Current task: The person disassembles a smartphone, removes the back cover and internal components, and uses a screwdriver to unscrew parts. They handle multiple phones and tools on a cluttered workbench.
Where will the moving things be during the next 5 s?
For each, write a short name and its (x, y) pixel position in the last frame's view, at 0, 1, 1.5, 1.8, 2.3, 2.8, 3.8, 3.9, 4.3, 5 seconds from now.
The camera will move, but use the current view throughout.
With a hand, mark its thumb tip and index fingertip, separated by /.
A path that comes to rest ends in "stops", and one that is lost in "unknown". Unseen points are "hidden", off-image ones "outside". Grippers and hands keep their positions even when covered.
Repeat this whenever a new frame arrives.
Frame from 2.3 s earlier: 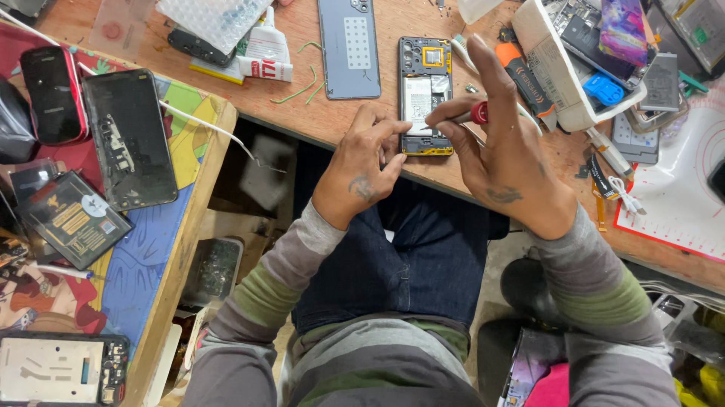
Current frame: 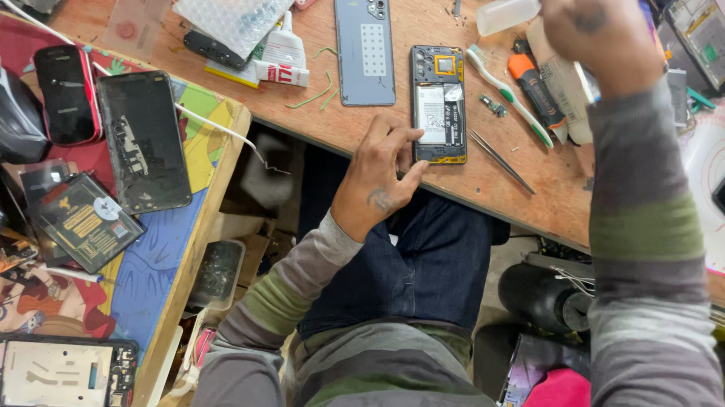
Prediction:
smartphone with cracked screen: (438, 104) (444, 106) (448, 101) (461, 100) (462, 117) (462, 120) (470, 129) (470, 130) (460, 133) (453, 151)
black phone midframe: (438, 102) (444, 104) (449, 99) (460, 100) hidden hidden hidden hidden hidden hidden
left hand: (419, 163)/(417, 133) (432, 142)/(405, 99) (443, 128)/(437, 106) (477, 139)/(460, 99) (448, 134)/(429, 89) (439, 131)/(442, 115) (446, 109)/(446, 69) (445, 107)/(445, 70) (421, 102)/(424, 85) (397, 134)/(408, 115)

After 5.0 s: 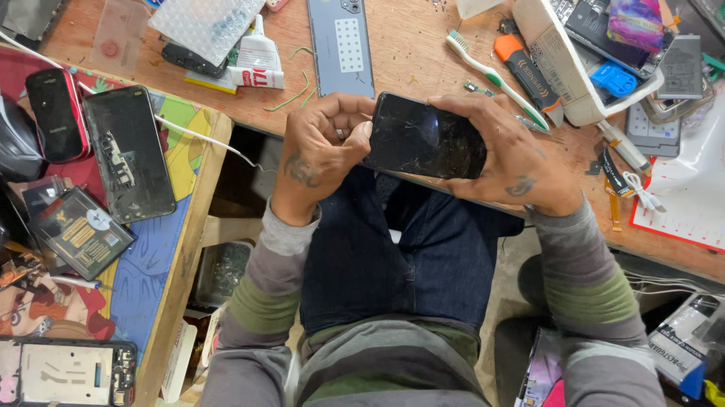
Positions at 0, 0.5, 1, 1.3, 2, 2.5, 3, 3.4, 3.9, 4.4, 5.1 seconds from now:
smartphone with cracked screen: (428, 138) (418, 152) (420, 146) (422, 139) (435, 77) (437, 86) (426, 95) (420, 102) (419, 105) (422, 122) (417, 132)
left hand: (368, 125)/(380, 105) (357, 133)/(373, 120) (364, 142)/(372, 139) (371, 148)/(377, 142) (408, 160)/(388, 120) (412, 158)/(404, 101) (409, 111)/(400, 57) (378, 89)/(376, 44) (361, 104)/(355, 63) (364, 140)/(372, 91) (364, 130)/(369, 123)
right hand: (446, 184)/(439, 102) (440, 187)/(416, 111) (456, 165)/(414, 106) (463, 129)/(413, 104) (418, 159)/(459, 56) (427, 165)/(456, 57) (429, 175)/(455, 71) (432, 177)/(455, 72) (445, 169)/(452, 74) (460, 159)/(431, 78) (463, 149)/(418, 88)

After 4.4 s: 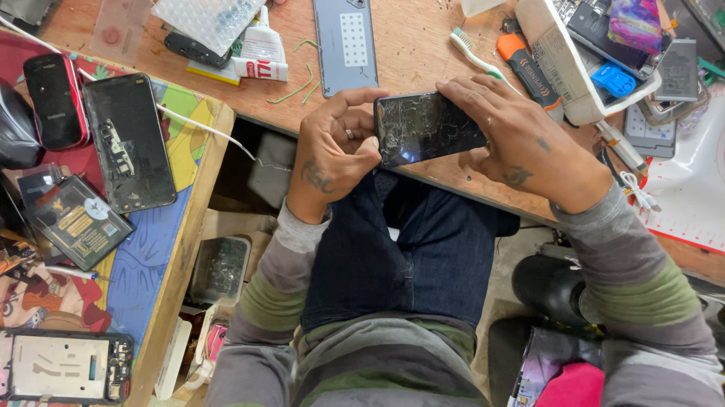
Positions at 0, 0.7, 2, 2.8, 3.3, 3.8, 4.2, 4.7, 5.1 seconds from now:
smartphone with cracked screen: (433, 125) (427, 135) (429, 107) (437, 103) (438, 109) (433, 115) (433, 115) (472, 100) (464, 114)
black phone midframe: hidden hidden hidden hidden hidden hidden (408, 124) (415, 119) (373, 111)
left hand: (373, 141)/(384, 92) (373, 131)/(379, 124) (390, 169)/(404, 133) (420, 155)/(424, 138) (418, 139)/(417, 103) (407, 101)/(390, 40) (388, 80)/(389, 40) (398, 102)/(372, 36) (355, 82)/(336, 26)
right hand: (469, 163)/(445, 81) (472, 154)/(431, 90) (471, 89)/(449, 43) (418, 175)/(466, 84) (416, 184)/(463, 89) (421, 194)/(460, 95) (426, 194)/(457, 97) (513, 152)/(450, 114) (495, 131)/(447, 111)

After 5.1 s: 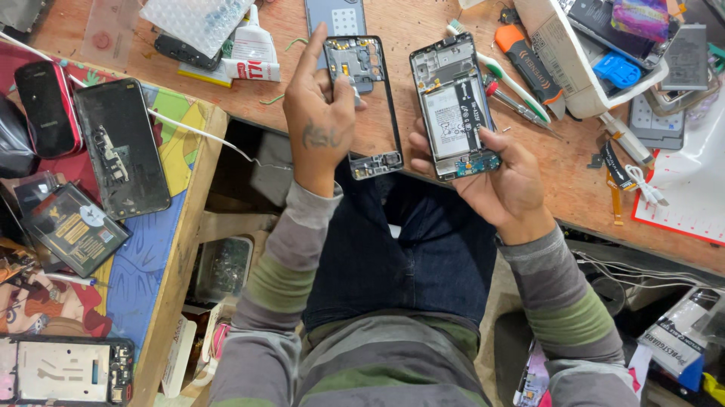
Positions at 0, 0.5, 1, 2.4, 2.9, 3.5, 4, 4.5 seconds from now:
smartphone with cracked screen: (454, 107) (459, 101) (461, 96) (446, 97) (442, 97) (440, 99) (437, 101) (440, 106)
black phone midframe: (364, 107) (369, 87) stops
black flex ribbon cable: (471, 113) (475, 113) (477, 109) (463, 106) (459, 108) (457, 109) (456, 111) (473, 116)
left hand: (345, 79)/(324, 24) (363, 54)/(352, 16) (442, 280)/(453, 240) (439, 143)/(441, 123) (442, 148)/(441, 124) (432, 145)/(435, 123) stops
right hand: (486, 124)/(438, 106) (502, 111)/(464, 101) (503, 111)/(466, 100) (462, 157)/(477, 132) (460, 155)/(467, 147) (474, 153)/(487, 142) (467, 158)/(473, 148) (490, 137)/(517, 123)

